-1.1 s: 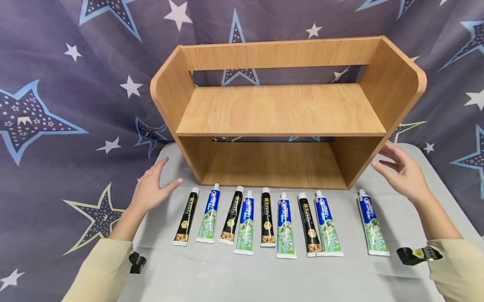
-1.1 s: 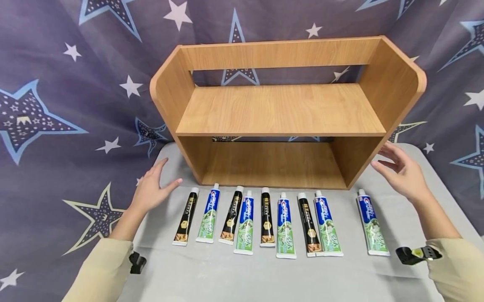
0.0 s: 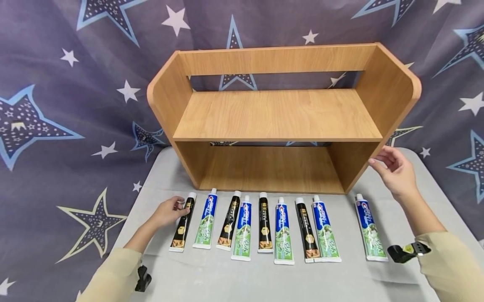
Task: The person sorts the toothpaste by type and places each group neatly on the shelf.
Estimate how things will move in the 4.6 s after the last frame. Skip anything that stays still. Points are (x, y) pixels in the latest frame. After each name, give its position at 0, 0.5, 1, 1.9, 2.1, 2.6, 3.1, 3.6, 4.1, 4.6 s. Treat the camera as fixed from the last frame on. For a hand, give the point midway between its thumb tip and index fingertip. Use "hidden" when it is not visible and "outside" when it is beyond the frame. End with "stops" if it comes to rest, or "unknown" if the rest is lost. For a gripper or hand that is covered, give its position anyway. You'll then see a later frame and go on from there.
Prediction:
black toothpaste tube: (183, 223) (184, 223) (186, 223) (188, 225) (188, 224) (192, 222) (201, 216) (207, 208) (213, 203) (217, 195)
left hand: (183, 205) (183, 212) (185, 214) (189, 217) (189, 216) (194, 211) (202, 203) (205, 196) (212, 191) (217, 181)

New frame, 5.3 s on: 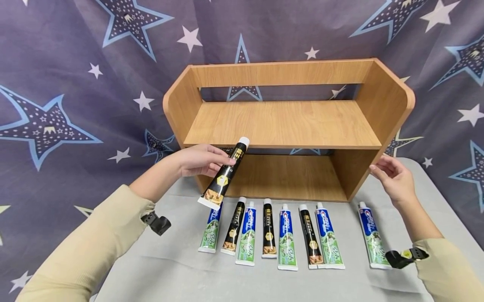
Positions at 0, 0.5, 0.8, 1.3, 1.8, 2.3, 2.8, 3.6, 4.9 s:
black toothpaste tube: (226, 174) (224, 148) (224, 133) (224, 114) (219, 115) (220, 119) stops
left hand: (228, 163) (226, 140) (223, 123) (220, 107) (214, 108) (211, 110) (211, 110) (209, 120) (207, 197)

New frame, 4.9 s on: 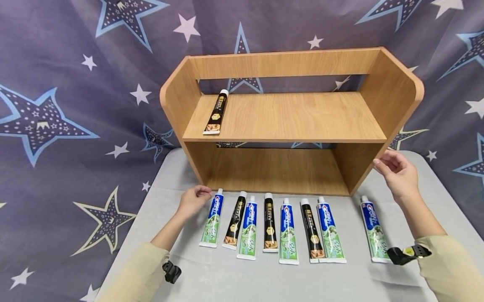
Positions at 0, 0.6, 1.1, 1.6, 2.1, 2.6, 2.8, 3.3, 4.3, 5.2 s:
blue and green toothpaste tube: (213, 220) (213, 220) (213, 220) (216, 220) (217, 221) (218, 216) (220, 212) (226, 197) (230, 172) (228, 169)
left hand: (207, 193) (209, 204) (208, 212) (212, 215) (213, 217) (215, 211) (217, 208) (223, 193) (223, 168) (221, 164)

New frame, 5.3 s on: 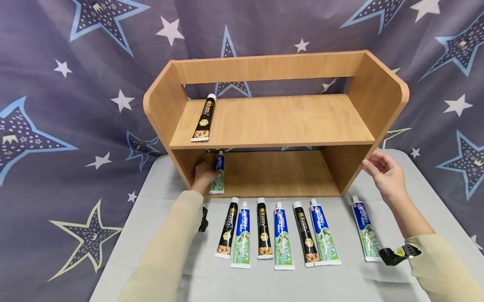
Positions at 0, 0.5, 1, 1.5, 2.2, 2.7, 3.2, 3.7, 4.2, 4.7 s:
black toothpaste tube: (228, 229) (228, 229) (228, 229) (228, 229) (228, 229) (230, 230) (227, 229) (224, 221) (230, 211) (233, 202)
left hand: (210, 172) (209, 180) (210, 188) (211, 208) (222, 224) (225, 225) (222, 223) (220, 214) (225, 205) (228, 195)

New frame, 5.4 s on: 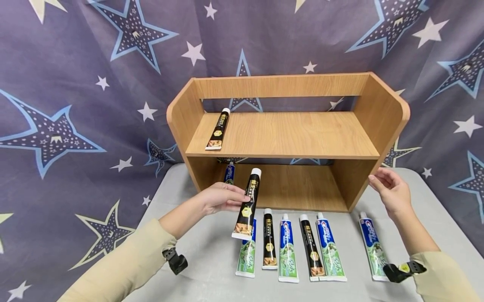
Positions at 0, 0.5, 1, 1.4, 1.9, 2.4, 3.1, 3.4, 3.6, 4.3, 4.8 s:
black toothpaste tube: (248, 205) (249, 198) (248, 182) (246, 162) (244, 139) (244, 133) stops
left hand: (242, 197) (244, 189) (243, 174) (241, 155) (238, 133) (231, 122) (239, 126) (238, 128) (238, 134) (241, 173) (239, 200)

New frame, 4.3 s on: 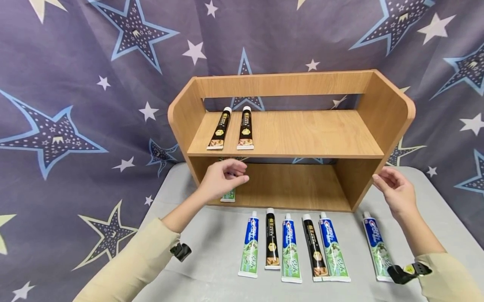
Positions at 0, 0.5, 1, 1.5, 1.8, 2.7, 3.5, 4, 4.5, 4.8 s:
blue and green toothpaste tube: (250, 245) (250, 245) (250, 245) (250, 245) (250, 244) (253, 244) (249, 242) (246, 237) (247, 226) (248, 214)
left hand: (242, 173) (241, 200) (241, 218) (244, 232) (245, 234) (247, 237) (244, 234) (241, 229) (242, 218) (243, 207)

